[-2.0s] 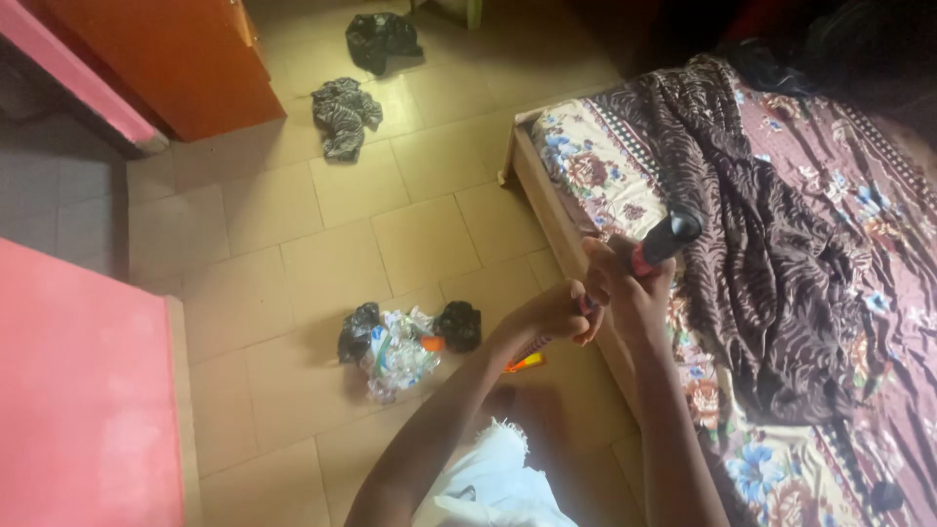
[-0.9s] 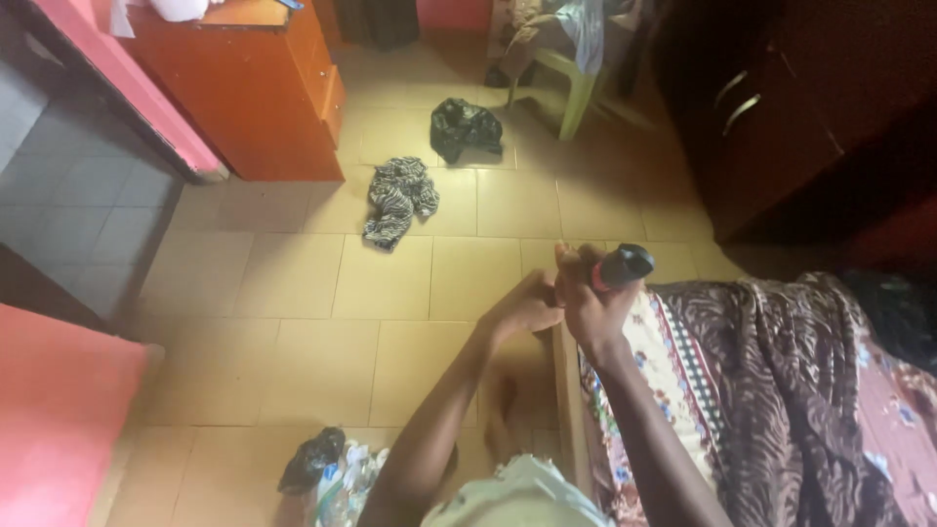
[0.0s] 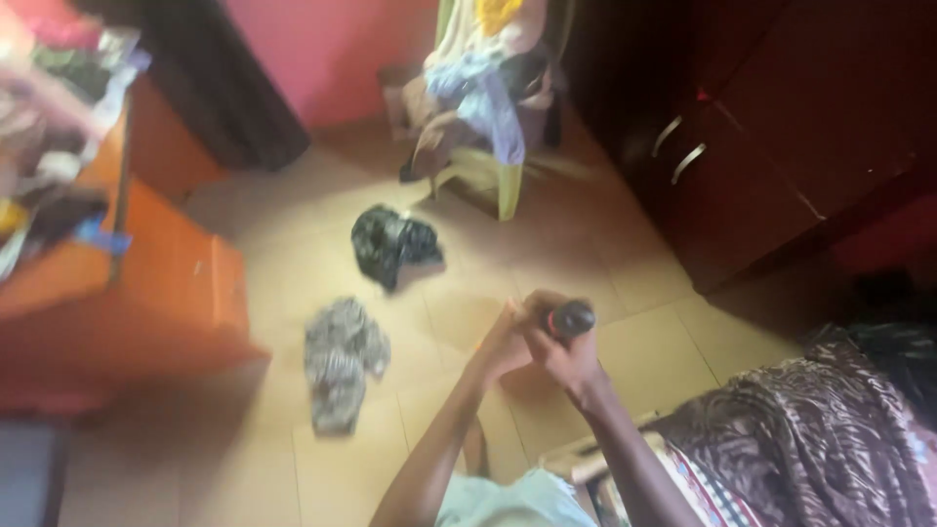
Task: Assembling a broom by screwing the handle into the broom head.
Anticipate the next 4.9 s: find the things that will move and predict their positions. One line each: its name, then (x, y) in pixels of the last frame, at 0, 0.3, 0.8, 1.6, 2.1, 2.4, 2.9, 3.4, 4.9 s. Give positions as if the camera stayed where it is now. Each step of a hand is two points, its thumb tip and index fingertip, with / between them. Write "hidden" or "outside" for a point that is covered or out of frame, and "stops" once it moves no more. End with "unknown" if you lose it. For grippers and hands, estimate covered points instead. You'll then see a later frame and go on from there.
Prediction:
broom with striped handle and orange head: (539, 318) (567, 218) (606, 80) outside outside outside outside outside outside
left hand: (560, 333)/(564, 309) (583, 240)/(586, 233) (613, 108)/(614, 106) (645, 3)/outside outside (642, 31)/(645, 30) outside (665, 21)/(669, 23) (713, 35)/(711, 39)
right hand: (517, 309)/(529, 328) (549, 192)/(556, 201) (601, 44)/(610, 61) outside outside outside outside outside outside

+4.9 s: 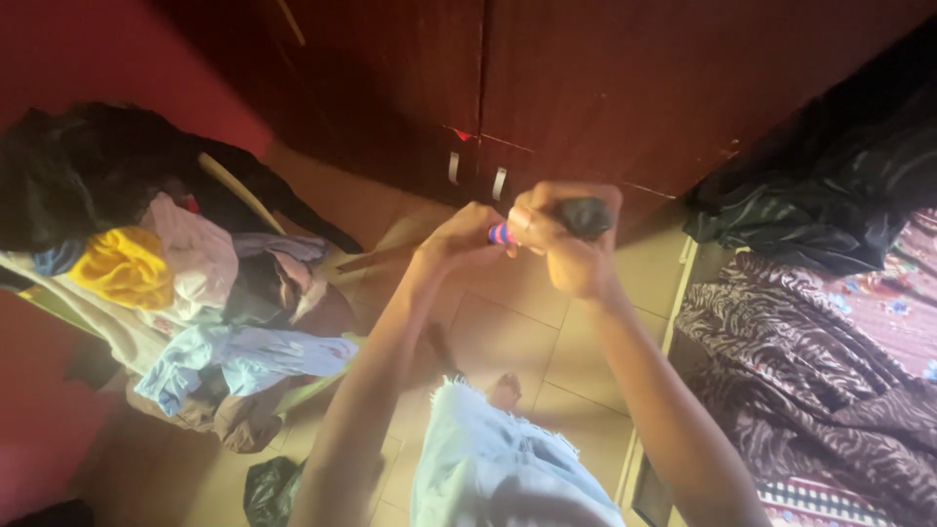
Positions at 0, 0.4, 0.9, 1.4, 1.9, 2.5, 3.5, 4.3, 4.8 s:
broom with striped handle and orange head: (501, 234) (477, 292) (575, 334) (561, 327) (646, 411) (846, 443) (881, 203) outside outside
left hand: (513, 253)/(508, 250) (506, 274)/(499, 274) (588, 339)/(589, 329) (568, 327)/(560, 324) (633, 404)/(638, 404) (807, 437)/(818, 437) (882, 236)/(886, 223) (936, 290)/outside outside
right hand: (522, 218)/(543, 245) (486, 296)/(494, 298) (586, 326)/(585, 338) (582, 353)/(580, 354) (671, 434)/(687, 433) outside (935, 220)/(921, 224) outside outside

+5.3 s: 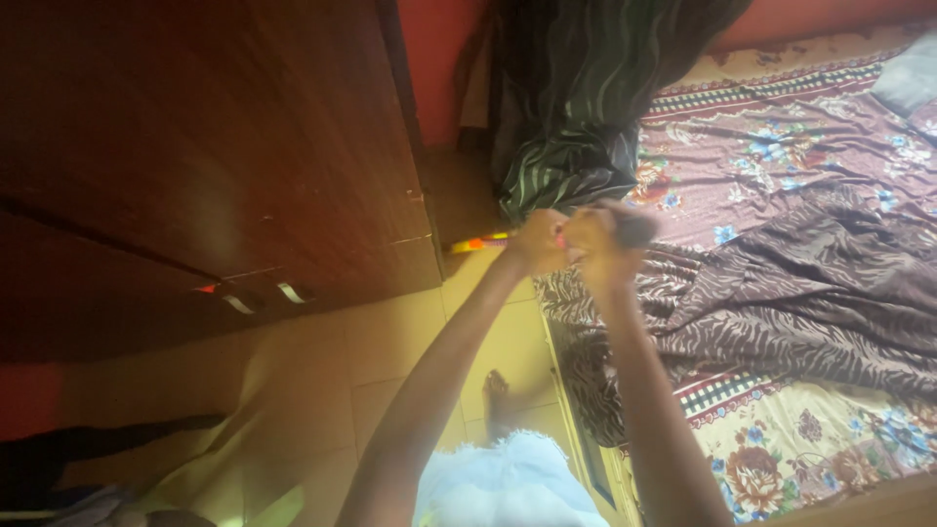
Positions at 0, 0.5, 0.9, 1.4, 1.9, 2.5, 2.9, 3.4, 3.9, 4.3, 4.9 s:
broom with striped handle and orange head: (553, 239) (561, 326) (588, 380) (582, 403) (661, 479) (559, 429) (554, 453) (438, 455) (541, 462) (459, 514) (204, 472)
left hand: (584, 256)/(576, 248) (581, 332)/(574, 330) (612, 395)/(594, 386) (604, 412)/(609, 405) (683, 502)/(673, 487) (588, 426)/(589, 408) (580, 445)/(573, 433) (493, 432)/(484, 418) (572, 458)/(564, 448) (505, 483)/(497, 472) (293, 379)/(293, 384)
right hand: (581, 213)/(578, 232) (573, 309)/(583, 320) (613, 383)/(622, 385) (598, 412)/(606, 415) (730, 489)/(733, 522) (580, 442)/(583, 441) (578, 476)/(584, 489) (462, 480)/(461, 475) (555, 492)/(545, 493) outside (146, 414)/(133, 405)

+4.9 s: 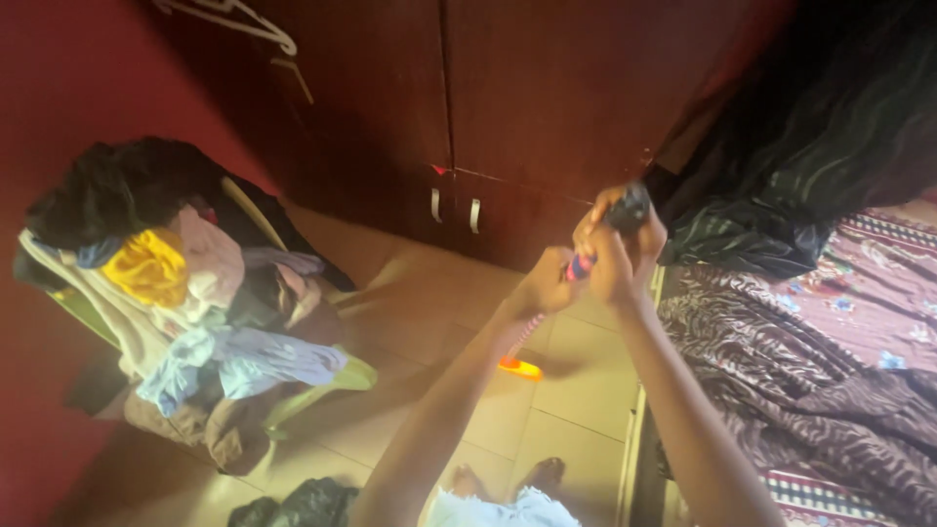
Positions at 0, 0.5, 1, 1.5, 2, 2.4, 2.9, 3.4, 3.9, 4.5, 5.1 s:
broom with striped handle and orange head: (553, 296) (549, 190) (563, 156) (575, 155) (616, 264) stops
green plastic chair piled with clothes: (190, 300) (190, 300) (190, 300) (190, 300) (190, 300) (190, 300) (190, 300) (241, 355) (229, 340) (249, 294) (223, 266)
left hand: (590, 277)/(580, 283) (593, 168)/(574, 168) (595, 111)/(582, 116) (614, 105)/(604, 94) (460, 133)/(457, 128) (239, 299)/(235, 300) (128, 368)/(89, 386) (108, 318)/(22, 330) (81, 283)/(4, 287) (153, 261)/(94, 247) (138, 229)/(87, 222)
right hand: (598, 223)/(600, 212) (584, 84)/(590, 83) (591, 65)/(613, 57) (603, 75)/(630, 64) (468, 110)/(475, 95) (265, 258)/(260, 234) (186, 294)/(173, 255) (180, 271)/(159, 220) (201, 241)/(186, 218) (238, 199)/(245, 188) (161, 191)/(162, 162)

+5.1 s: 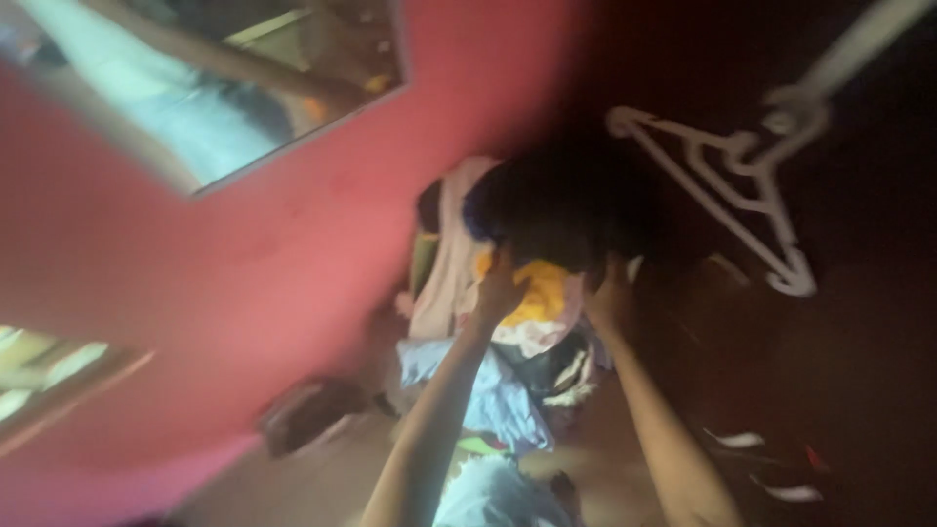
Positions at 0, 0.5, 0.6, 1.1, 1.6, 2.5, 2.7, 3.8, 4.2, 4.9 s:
green plastic chair piled with clothes: (512, 300) (542, 340) stops
left hand: (533, 280)/(506, 242) (674, 398)/(672, 375) (717, 456)/(715, 432) outside outside outside outside outside outside outside
right hand: (587, 272)/(613, 248) (698, 404)/(721, 391) (743, 477)/(771, 466) outside outside outside outside outside outside outside

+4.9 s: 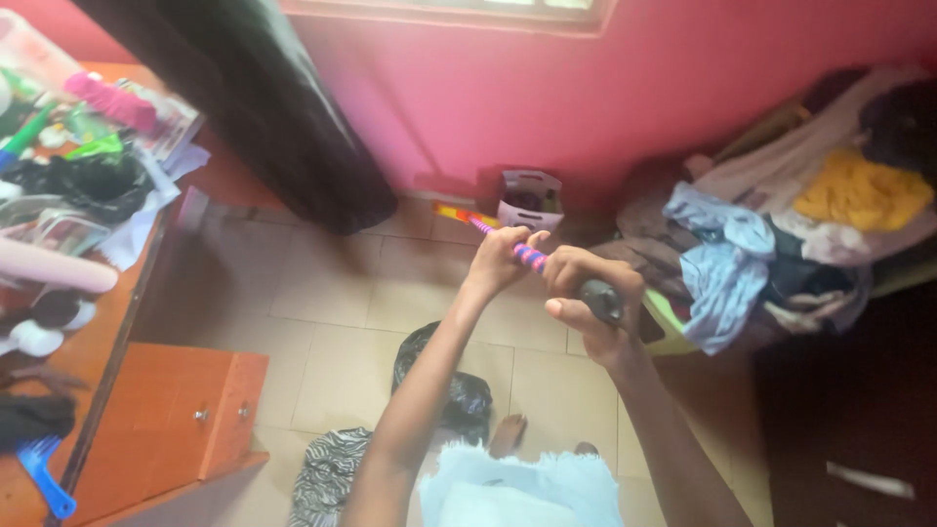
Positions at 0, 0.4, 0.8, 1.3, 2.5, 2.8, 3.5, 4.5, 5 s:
broom with striped handle and orange head: (524, 255) (467, 222) (445, 229) (489, 177) (478, 255) (510, 305) (583, 310) (647, 399) (638, 398)
left hand: (545, 237)/(526, 248) (475, 202)/(475, 210) (439, 217)/(447, 216) (491, 181)/(492, 180) (483, 266)/(479, 261) (511, 311)/(507, 308) (586, 323)/(590, 314) (636, 400)/(642, 397) (626, 392)/(634, 394)
right hand: (554, 306)/(571, 303) (508, 247)/(520, 233) (485, 219)/(488, 212) (511, 113)/(511, 125) (474, 256)/(472, 250) (518, 302)/(517, 311) (606, 317)/(600, 320) (742, 431)/(739, 466) (760, 519)/outside

